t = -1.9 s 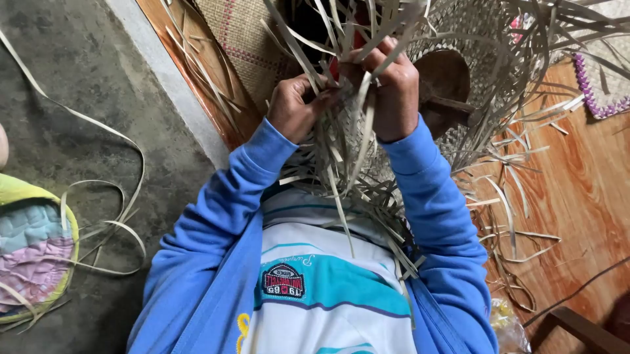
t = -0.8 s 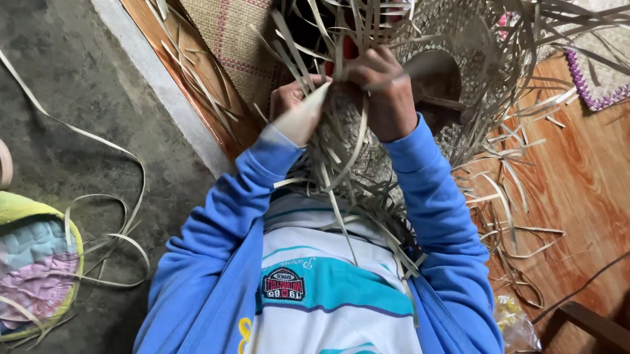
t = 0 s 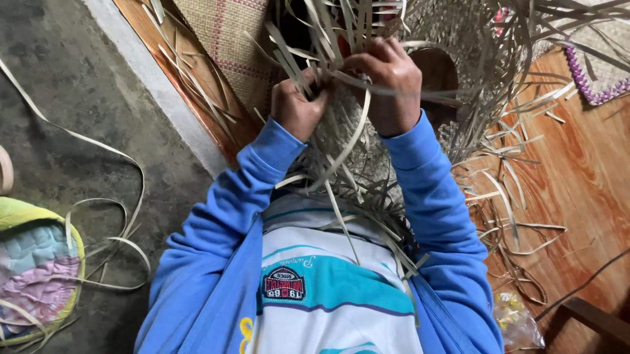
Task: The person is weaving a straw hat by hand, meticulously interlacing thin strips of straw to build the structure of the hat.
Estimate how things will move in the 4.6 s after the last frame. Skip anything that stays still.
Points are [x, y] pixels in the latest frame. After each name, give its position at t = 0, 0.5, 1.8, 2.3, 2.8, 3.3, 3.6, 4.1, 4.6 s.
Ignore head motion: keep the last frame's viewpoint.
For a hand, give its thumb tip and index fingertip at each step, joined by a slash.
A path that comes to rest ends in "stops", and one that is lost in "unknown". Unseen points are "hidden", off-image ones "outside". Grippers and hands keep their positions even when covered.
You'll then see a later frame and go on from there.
left hand: [333, 88]/[332, 75] [341, 87]/[341, 79] [345, 84]/[343, 88] [352, 86]/[346, 91] [357, 91]/[349, 90] [341, 75]/[341, 76] [354, 86]/[346, 83] [341, 73]/[340, 82] [347, 85]/[347, 76]
right hand: [344, 68]/[348, 65] [350, 90]/[353, 88] [356, 92]/[353, 84] [367, 77]/[368, 77] [349, 25]/[354, 36] [378, 57]/[385, 49] [368, 83]/[369, 76] [354, 79]/[358, 72] [364, 81]/[363, 70]

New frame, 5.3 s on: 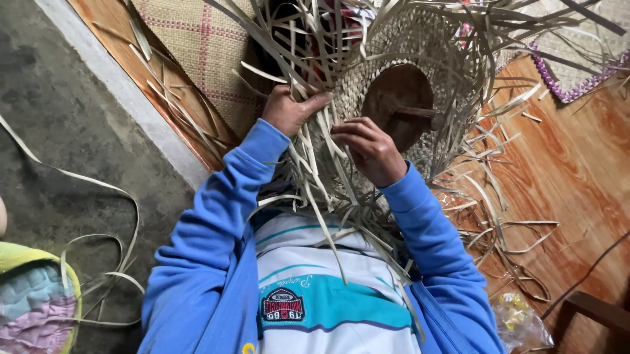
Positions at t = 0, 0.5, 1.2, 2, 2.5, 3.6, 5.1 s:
partly woven straw hat: [394, 103] [396, 104] [396, 108] [390, 108] [393, 106] [389, 106] [378, 106]
left hand: [333, 100]/[324, 97] [327, 101]/[316, 94] [325, 104]/[315, 93] [309, 87]/[306, 101] [330, 97]/[313, 105] [326, 96]/[303, 121] [301, 84]/[297, 103]
right hand: [344, 134]/[332, 139] [331, 112]/[328, 97] [348, 18]/[334, 5] [469, 336]/outside [397, 109]/[377, 70] [331, 124]/[317, 107] [287, 95]/[286, 88]

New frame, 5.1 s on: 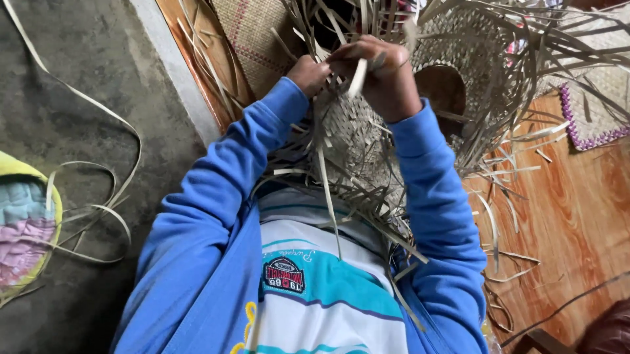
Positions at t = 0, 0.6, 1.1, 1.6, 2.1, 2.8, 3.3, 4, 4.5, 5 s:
partly woven straw hat: [413, 103] [423, 107] [429, 110] [427, 106] [439, 110] [425, 115] [423, 109] stops
long straw strip: [106, 208] [106, 208] [106, 208] [106, 208] [106, 208] [106, 208] [106, 208] [106, 208] [106, 208] [103, 193]
left hand: [337, 63]/[327, 81] [360, 94]/[343, 91] [352, 85]/[332, 108] [361, 90]/[340, 92] [360, 83]/[345, 95] [345, 75]/[321, 103] [318, 206]/[308, 208] [360, 347]/[400, 334] [292, 158]/[293, 159] [140, 115]/[131, 116]
right hand: [332, 66]/[334, 58] [360, 188]/[338, 162] [342, 128]/[363, 88] [370, 144]/[377, 95] [313, 146]/[361, 86] [317, 150]/[361, 102] [403, 185]/[420, 136] [428, 180]/[428, 158] [474, 160]/[471, 138] [442, 179]/[447, 165]

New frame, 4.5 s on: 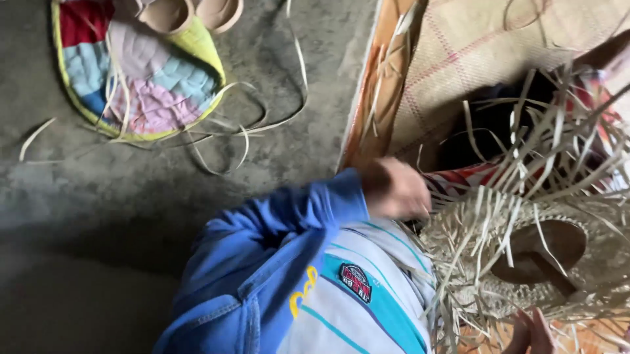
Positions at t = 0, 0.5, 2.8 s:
long straw strip: [231, 133] [248, 117] [342, 97]
left hand: [424, 205]/[424, 206] [311, 90]/[305, 85] [410, 219]/[423, 222]
right hand: [523, 330]/[535, 309] [515, 320]/[531, 312] [457, 305]/[465, 294]

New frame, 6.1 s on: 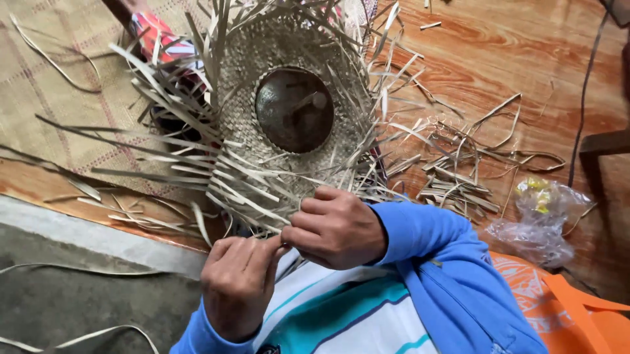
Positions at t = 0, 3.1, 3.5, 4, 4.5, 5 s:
partly woven straw hat: [290, 113] [290, 113] [290, 113] [290, 113] [290, 113] [276, 112]
long straw strip: [281, 243] hidden [296, 236] [225, 174] [204, 196] [225, 153]

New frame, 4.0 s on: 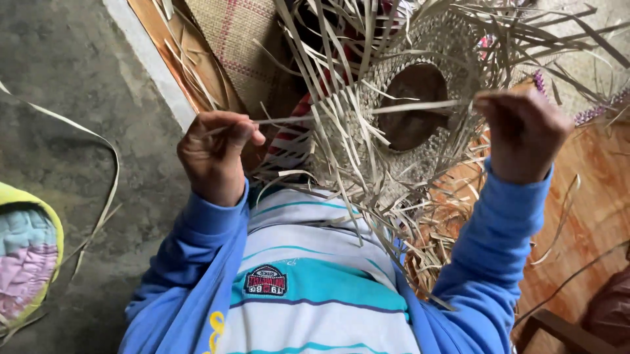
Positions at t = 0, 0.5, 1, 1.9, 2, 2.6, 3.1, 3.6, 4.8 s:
partly woven straw hat: [408, 110] [408, 110] [403, 100] [406, 97] [403, 98] [398, 97] [397, 98] [403, 96] [416, 107]
long straw strip: [364, 111] [297, 103] [342, 89] [339, 89] [334, 92] [298, 107] [294, 107] [309, 102] [378, 68]
left hand: [250, 130]/[240, 125] [204, 127]/[197, 121] [329, 100]/[304, 97] [314, 105]/[309, 105] [322, 103]/[318, 101] [300, 88]/[295, 89] [307, 103]/[305, 95] [306, 99]/[308, 93] [305, 100]/[306, 100]
right hand: [475, 98]/[480, 100] [380, 80]/[382, 72] [383, 73]/[387, 65] [360, 69]/[369, 66] [339, 98]/[347, 79] [333, 93]/[337, 87] [333, 92]/[338, 87] [327, 96]/[333, 93] [460, 37]/[469, 44]

